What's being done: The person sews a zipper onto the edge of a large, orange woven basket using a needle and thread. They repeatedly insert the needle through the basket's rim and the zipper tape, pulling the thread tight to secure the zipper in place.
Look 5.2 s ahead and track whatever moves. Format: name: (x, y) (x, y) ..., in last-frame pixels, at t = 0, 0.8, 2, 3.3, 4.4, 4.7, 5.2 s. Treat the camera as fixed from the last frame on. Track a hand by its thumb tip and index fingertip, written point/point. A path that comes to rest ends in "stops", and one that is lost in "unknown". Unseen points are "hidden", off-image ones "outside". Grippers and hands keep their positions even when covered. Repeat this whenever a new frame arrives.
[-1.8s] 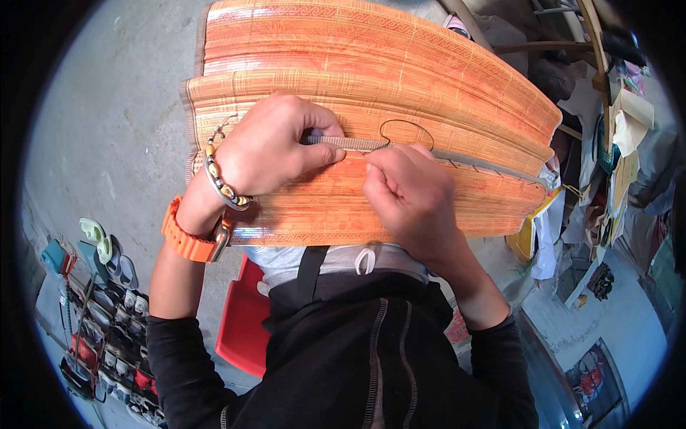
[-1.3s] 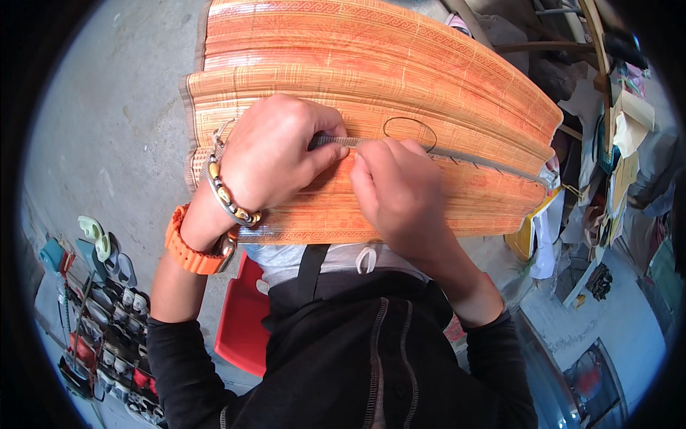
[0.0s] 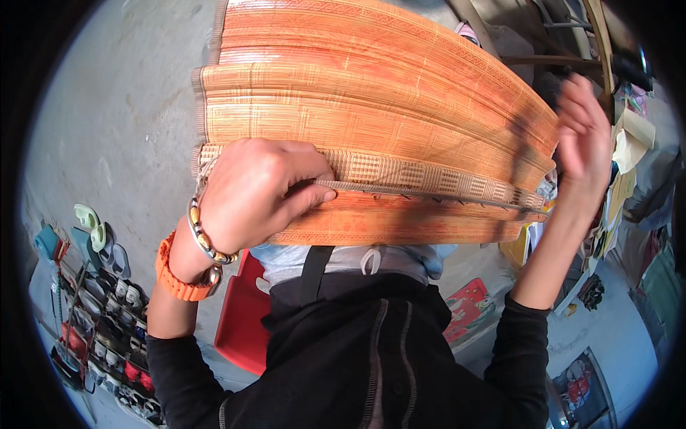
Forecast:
orange woven mat with grey edging: (375, 116) (383, 110) (369, 106) (366, 106) (367, 95) (370, 108) (371, 109)
sewing needle with dark thread: (562, 84) (370, 164) (351, 170) (345, 167) (364, 148) (368, 143) (416, 164)
left hand: (326, 194)/(315, 182) (308, 194)/(307, 177) (299, 189)/(305, 173) (305, 181)/(305, 169) (305, 173)/(305, 163) (309, 167)/(307, 162) (325, 154)/(321, 153)
right hand: (584, 85)/(578, 86) (388, 159)/(380, 162) (370, 176)/(356, 172) (366, 177)/(354, 175) (359, 156)/(347, 151) (382, 148)/(379, 135) (474, 138)/(469, 134)

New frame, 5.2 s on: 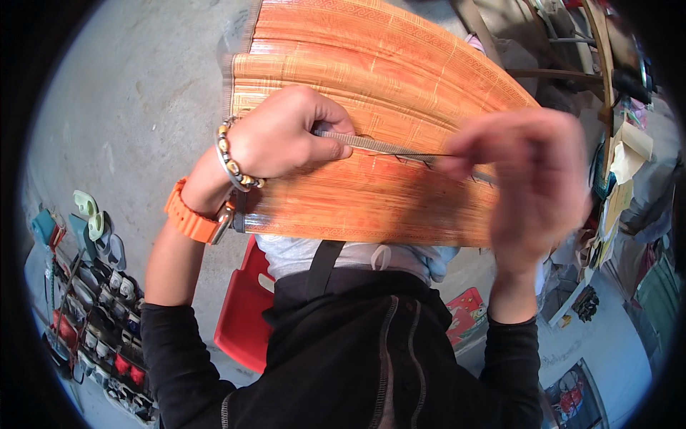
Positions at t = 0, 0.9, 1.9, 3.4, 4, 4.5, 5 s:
orange woven mat with grey edging: (388, 109) (409, 116) (407, 116) (395, 107) (392, 103) (393, 104) (393, 92)
sewing needle with dark thread: (442, 157) (396, 163) (373, 164) (396, 126) (357, 162) (349, 161) (342, 160)
left hand: (342, 150)/(338, 149) (344, 151)/(335, 148) (343, 156)/(334, 153) (318, 176)/(317, 168) (317, 176)/(312, 172) (321, 174)/(331, 150) (320, 167)/(323, 136)
right hand: (494, 135)/(488, 132) (401, 181)/(399, 173) (383, 178)/(388, 171) (412, 127)/(403, 125) (373, 170)/(363, 167) (376, 169)/(363, 167) (359, 154)/(347, 147)

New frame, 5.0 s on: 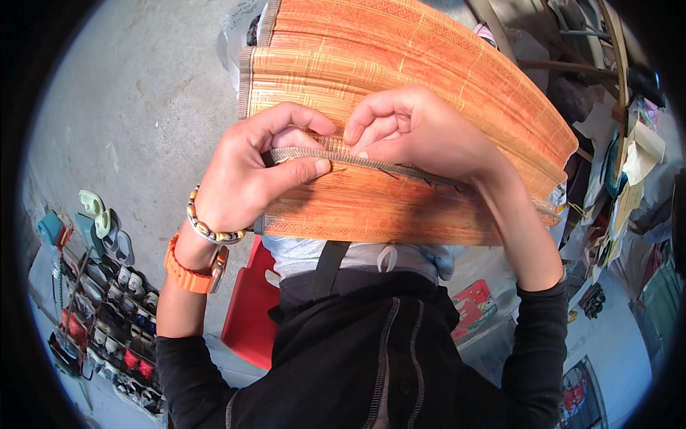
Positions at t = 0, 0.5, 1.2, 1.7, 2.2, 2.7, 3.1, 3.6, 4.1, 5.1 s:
orange woven mat with grey edging: (399, 86) (403, 107) (401, 108) (398, 108) (398, 108) (398, 108) (411, 113) (441, 133) (430, 126) (416, 120)
sewing needle with dark thread: (345, 159) (336, 158) (603, 272) (356, 166) (350, 162) (345, 164) (340, 163) (318, 154) (396, 109) (527, 57)
left hand: (322, 166)/(325, 134) (298, 174)/(303, 155) (306, 158)/(301, 148) (313, 155)/(313, 149) (313, 151)/(311, 145) (309, 155)/(306, 146) (304, 157)/(301, 149) (288, 165)/(286, 155) (289, 167)/(289, 159) (310, 168)/(308, 163)
right hand: (363, 152)/(351, 145) (351, 188)/(345, 176) (652, 239)/(639, 227) (360, 177)/(369, 181) (360, 176)/(376, 183) (355, 191)/(357, 186) (337, 190)/(353, 184) (328, 161)/(330, 166) (438, 48)/(423, 54) (538, 54)/(527, 64)

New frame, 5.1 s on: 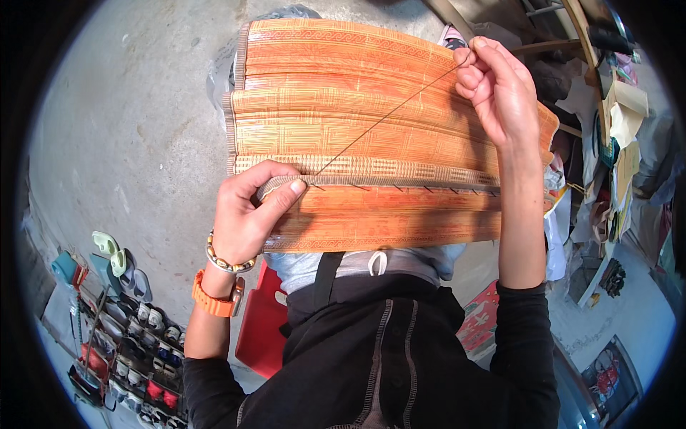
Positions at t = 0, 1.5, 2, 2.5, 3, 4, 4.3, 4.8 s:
orange woven mat with grey edging: (382, 131) (367, 123) (370, 128) (376, 128) (381, 126) (389, 128) stops
sewing needle with dark thread: (472, 47) (487, 58) (497, 66) (507, 74) (517, 82) (419, 175) (369, 218) (370, 212)
left hand: (295, 188)/(294, 185) (278, 203)/(266, 202) (258, 224)/(253, 235) (311, 225)/(301, 208) (304, 194)/(298, 181) (291, 240)/(291, 247) (299, 233)/(294, 240) (310, 225)/(313, 213)
right hand: (481, 41)/(473, 54) (507, 60)/(497, 65) (552, 315)/(534, 300) (549, 135)/(531, 144) (530, 84)/(516, 86) (433, 184)/(427, 183) (402, 207)/(390, 206) (400, 200)/(391, 201)

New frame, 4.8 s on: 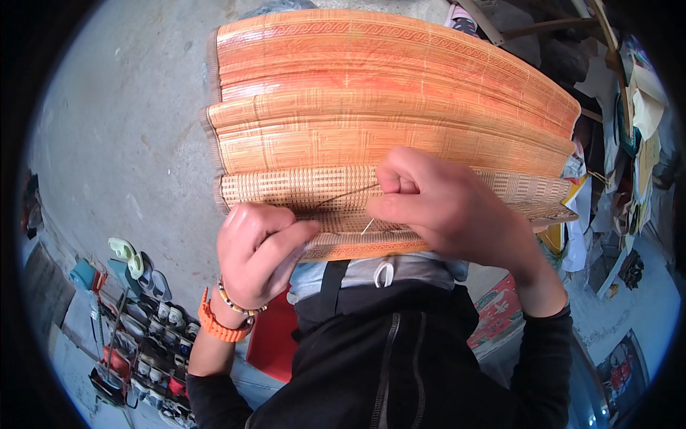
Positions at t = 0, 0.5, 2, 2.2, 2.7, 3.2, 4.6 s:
orange woven mat with grey edging: (386, 124) (383, 123) (395, 130) (399, 132) (403, 132) stops
sewing needle with dark thread: (368, 225) (368, 210) (525, 241) (519, 241) (384, 202) (382, 209) (381, 212)
left hand: (305, 239)/(306, 229) (317, 222)/(311, 214) (311, 181)/(300, 161) (311, 186)/(306, 177) (353, 177)/(343, 171) (348, 188)/(341, 174) (342, 239)/(352, 230)
right hand: (401, 210)/(391, 212) (390, 202)/(371, 201) (565, 224)/(553, 217) (552, 213)/(546, 207) (392, 218)/(383, 222) (389, 219)/(382, 229) (406, 214)/(408, 215)

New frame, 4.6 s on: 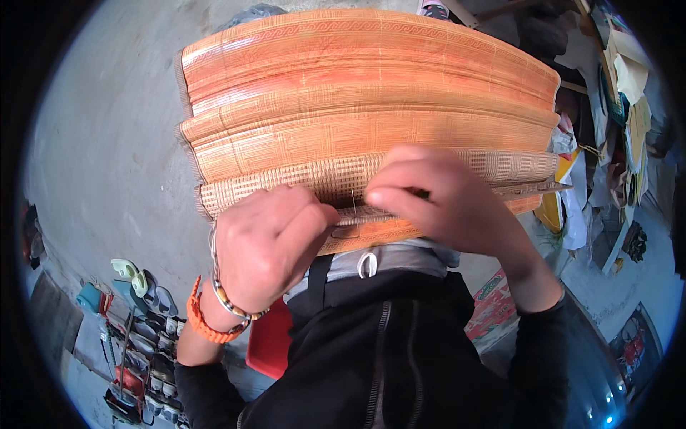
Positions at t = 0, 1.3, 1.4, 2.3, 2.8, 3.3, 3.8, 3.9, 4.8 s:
orange woven mat with grey edging: (369, 120) (384, 116) (385, 116) (385, 116) (378, 116) stops
sewing needle with dark thread: (354, 199) (458, 176) (454, 179) (406, 187) (385, 191) (450, 237) (383, 222) (381, 220) (385, 202)
left hand: (319, 229)/(324, 219) (336, 241)/(339, 250) (335, 241)/(339, 250) (340, 232)/(348, 217) (346, 204)/(336, 194) (343, 194)/(336, 185) (343, 195)/(334, 188) (343, 195)/(334, 188) (343, 203)/(336, 192)
right hand: (378, 198)/(382, 200) (467, 163)/(463, 161) (461, 172)/(459, 172) (414, 206)/(405, 213) (408, 211)/(397, 196) (474, 232)/(480, 227) (391, 227)/(380, 215) (390, 226)/(378, 214) (394, 204)/(383, 221)

